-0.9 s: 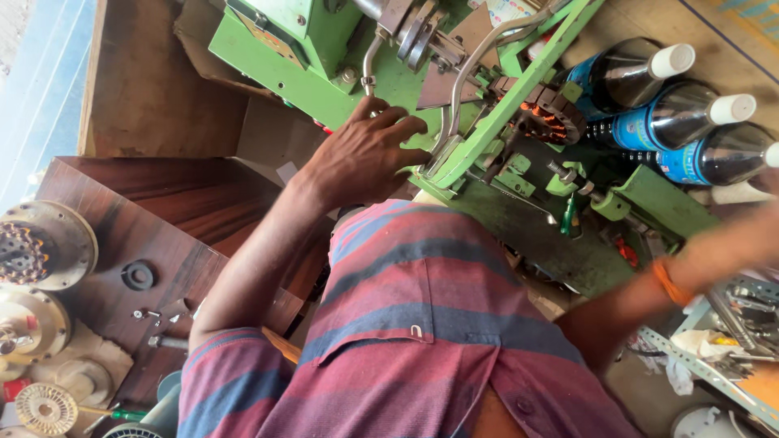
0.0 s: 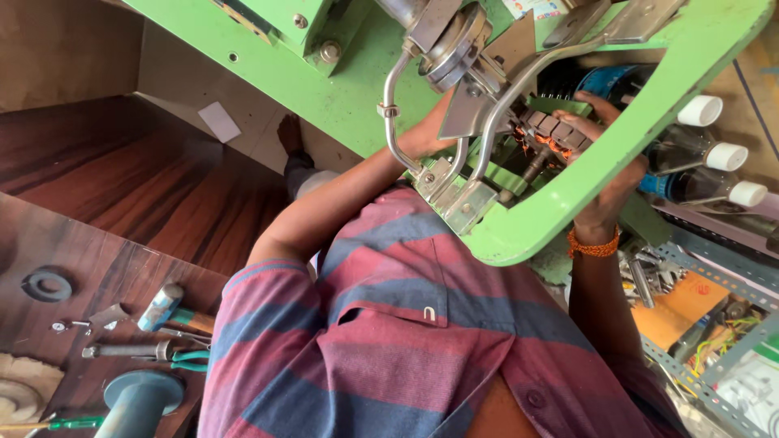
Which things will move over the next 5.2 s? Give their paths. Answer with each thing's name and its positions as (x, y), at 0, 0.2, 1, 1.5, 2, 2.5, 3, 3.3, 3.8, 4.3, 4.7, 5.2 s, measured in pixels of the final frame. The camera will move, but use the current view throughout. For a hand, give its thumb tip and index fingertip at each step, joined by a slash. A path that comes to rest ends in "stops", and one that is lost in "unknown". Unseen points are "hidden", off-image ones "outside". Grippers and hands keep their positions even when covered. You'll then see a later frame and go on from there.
copper-wound stator: (555, 134) (558, 138) (543, 113) (540, 107) (541, 117) (541, 117) (541, 117) (541, 117) (535, 113) (540, 108) (545, 89) (541, 98)
bent steel winding flyer arm: (388, 109) (388, 109) (388, 109) (387, 91) (389, 86) (391, 92) (399, 83) (398, 69) (408, 28) (409, 50) stops
chrome lever handle: (640, 282) (640, 282) (640, 282) (640, 282) (640, 282) (597, 281) (584, 274) (594, 302) stops
left hand: (488, 113)/(496, 83) (489, 114)/(500, 96) (465, 78)/(477, 68) (367, 59)/(415, 21) (375, 63)/(400, 32) (389, 59)/(413, 26) (397, 37)/(435, 48) outside (390, 22)/(407, 8) (207, 93)/(218, 76) (200, 64)/(188, 46) (241, 100)/(232, 82)
right hand: (572, 147)/(571, 112) (578, 149)/(576, 118) (560, 127)/(564, 89) (555, 118)/(558, 81) (632, 131)/(640, 93) (614, 293)/(588, 292) (597, 289)/(582, 288) (597, 146)/(619, 130) (525, 124)/(544, 85) (531, 121)/(558, 94) (541, 113)/(558, 87) (531, 107)/(547, 83)

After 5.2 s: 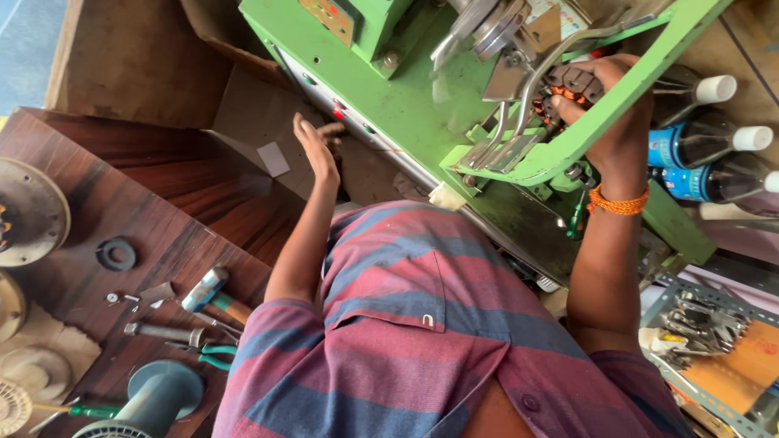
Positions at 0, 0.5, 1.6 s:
left hand: (304, 119)/(298, 109) (325, 134)/(307, 119) (340, 157)/(321, 135)
right hand: (561, 104)/(574, 81) (555, 102)/(574, 75) (621, 91)/(589, 85)

